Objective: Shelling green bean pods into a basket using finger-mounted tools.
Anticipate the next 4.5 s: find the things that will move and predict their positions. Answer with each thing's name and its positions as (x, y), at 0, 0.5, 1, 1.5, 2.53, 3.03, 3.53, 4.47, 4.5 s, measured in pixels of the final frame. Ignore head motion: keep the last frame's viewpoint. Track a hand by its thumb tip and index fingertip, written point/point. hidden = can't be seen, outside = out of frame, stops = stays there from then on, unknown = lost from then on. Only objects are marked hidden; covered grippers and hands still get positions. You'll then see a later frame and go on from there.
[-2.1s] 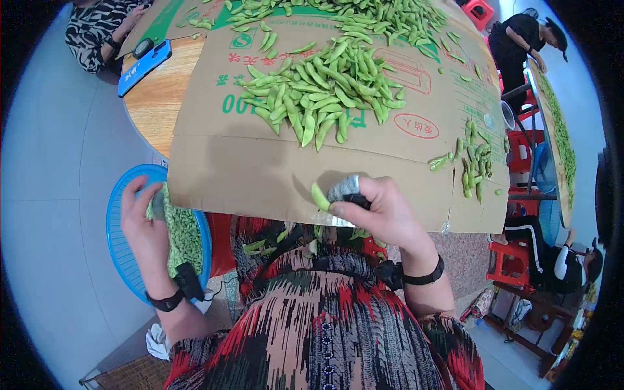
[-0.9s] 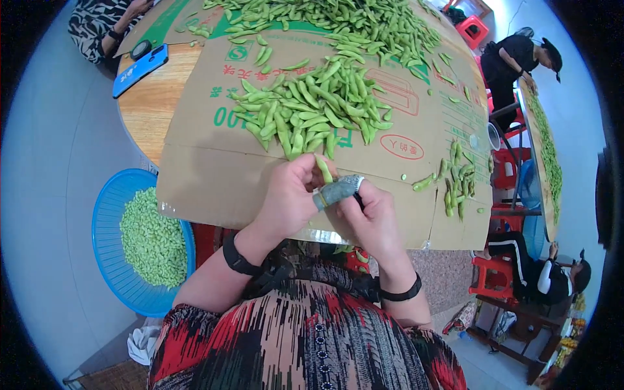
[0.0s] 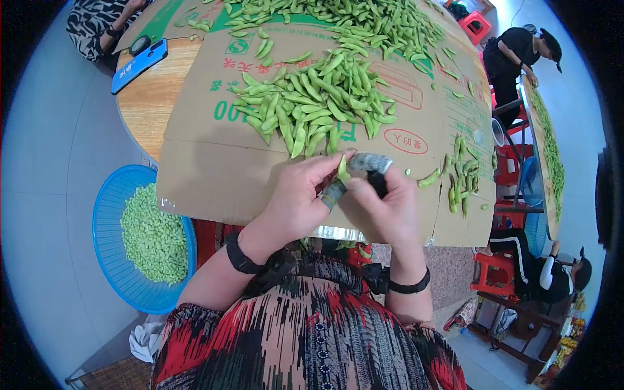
left hand: (337, 184)/(351, 151) (336, 188)/(358, 171) (315, 163)/(328, 156) (336, 191)/(342, 140) (333, 180)/(347, 175) (313, 178)/(322, 163) (308, 167)/(308, 145) (312, 169)/(314, 152) (313, 170)/(316, 153)
right hand: (353, 178)/(353, 169) (363, 179)/(343, 171) (358, 181)/(360, 174) (343, 185)/(342, 177) (361, 185)/(363, 177) (350, 151)/(358, 151) (323, 162)/(347, 161) (342, 176)/(333, 192) (342, 177)/(333, 191)

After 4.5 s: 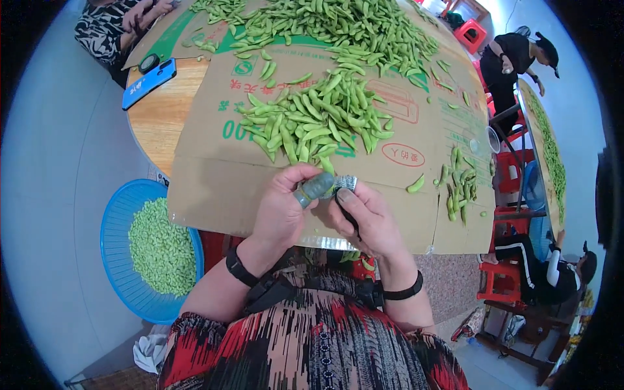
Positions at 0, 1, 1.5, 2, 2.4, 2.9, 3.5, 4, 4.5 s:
green bean pod: (330, 177) (335, 183) (344, 217) (311, 263) hidden hidden hidden hidden hidden
green bean pod: hidden hidden (315, 169) (315, 169) (324, 173) (322, 194) (324, 178) (326, 175) (317, 283)
left hand: (316, 186)/(318, 170) (333, 194)/(341, 172) (340, 211)/(353, 178) (286, 170)/(291, 166) (295, 175)/(302, 165) (319, 185)/(320, 186) (332, 188)/(333, 177) (312, 171)/(320, 156) (304, 173)/(311, 160)
right hand: (343, 191)/(334, 205) (349, 193)/(345, 196) (353, 189)/(349, 181) (334, 194)/(331, 180) (335, 182)/(345, 178) (342, 202)/(333, 215) (337, 192)/(333, 202) (337, 186)/(334, 199) (331, 237)/(335, 224)

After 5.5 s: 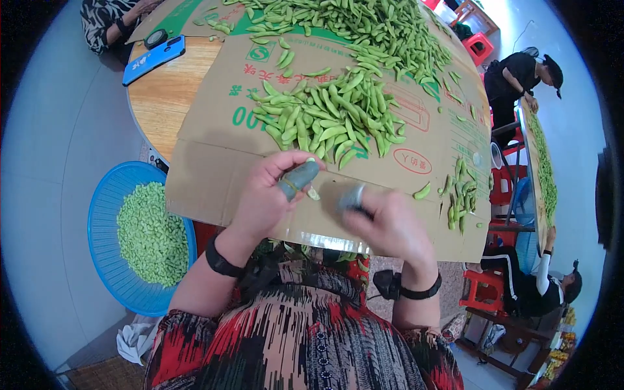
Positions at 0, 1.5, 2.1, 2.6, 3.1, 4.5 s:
green bean pod: (346, 158) (329, 177) (307, 183) (307, 185) hidden hidden
green bean pod: hidden (340, 149) (331, 161) (315, 174) hidden (339, 192)
left hand: (306, 166)/(319, 160) (337, 189)/(333, 175) (306, 183)/(312, 168) (284, 186)/(290, 176) (309, 201)/(315, 183) (339, 194)/(345, 182)
right hand: (350, 212)/(352, 205) (344, 188)/(334, 196) (346, 166)/(354, 163) (339, 208)/(338, 199) (323, 184)/(329, 178) (349, 197)/(339, 202)

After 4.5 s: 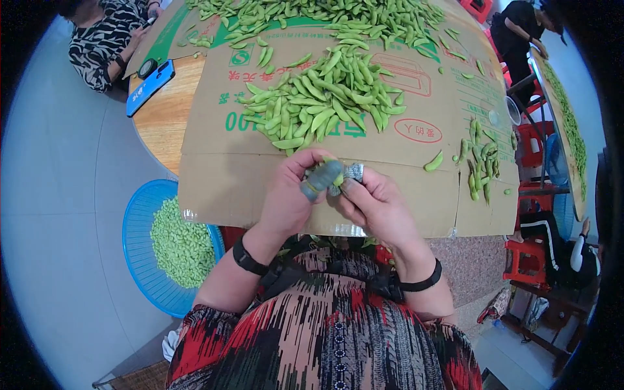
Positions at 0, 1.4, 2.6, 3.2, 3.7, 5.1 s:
green bean pod: (289, 143) (289, 143) (289, 143) (289, 143) (289, 143) (320, 169)
left hand: (334, 180)/(339, 166) (335, 175)/(341, 167) (334, 164)/(334, 157) (338, 174)/(337, 163) (308, 172)/(313, 154) (318, 168)/(322, 165)
right hand: (347, 181)/(337, 188) (350, 182)/(359, 176) (355, 180)/(352, 195) (352, 175)/(344, 178) (338, 181)/(336, 182) (344, 183)/(322, 177)

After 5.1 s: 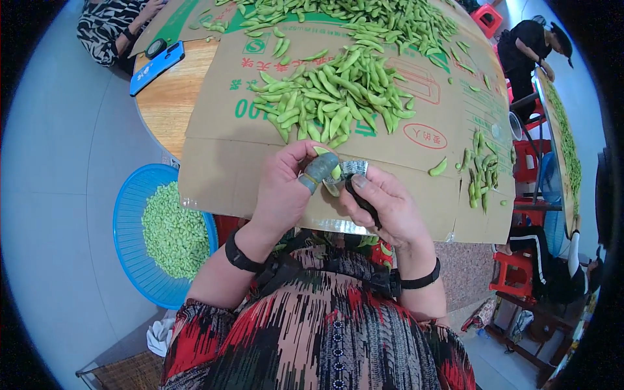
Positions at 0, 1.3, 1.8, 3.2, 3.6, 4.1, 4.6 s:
green bean pod: (331, 164) (332, 221) hidden hidden hidden hidden hidden
green bean pod: (338, 140) (328, 148) (339, 174) (344, 158) (339, 172) stops
left hand: (329, 163)/(334, 160) (322, 201)/(339, 195) (327, 177)/(328, 154) (341, 157)/(349, 145) (338, 159)/(345, 153) (334, 158)/(343, 153) (340, 160)/(349, 159)
right hand: (355, 179)/(333, 172) (347, 155)/(354, 150) (356, 172)/(335, 177) (346, 179)/(353, 176) (339, 181)/(353, 184) (338, 175)/(339, 187) (342, 181)/(353, 188)

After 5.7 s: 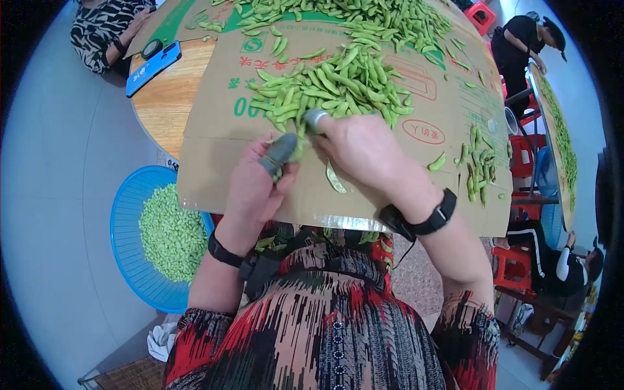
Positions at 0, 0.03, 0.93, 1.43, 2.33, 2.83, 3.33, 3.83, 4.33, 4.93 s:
green bean pod: (296, 149) (299, 153) (341, 193) (349, 205) (349, 205) (349, 205) (349, 205) (349, 205) (349, 226) hidden
green bean pod: hidden hidden hidden (361, 147) (351, 176) (353, 157) (364, 193) (338, 179) hidden hidden
green bean pod: hidden hidden hidden hidden (351, 143) (351, 143) (351, 143) (343, 152) (351, 167) (346, 153)
left hand: (283, 142)/(289, 135) (289, 146)/(293, 141) (347, 186)/(334, 185) (353, 163)/(363, 140) (348, 168)/(354, 153) (353, 169)/(357, 142) (346, 192)/(366, 172) (324, 169)/(336, 152) (328, 169)/(344, 156) (335, 167)/(340, 152)
right hand: (328, 136)/(336, 127) (332, 138)/(339, 129) (363, 146)/(375, 149) (380, 153)/(378, 158) (367, 173)/(357, 185) (375, 164)/(366, 165) (376, 168)/(371, 171) (351, 160)/(363, 158) (356, 209)/(359, 201) (360, 171)/(351, 185)

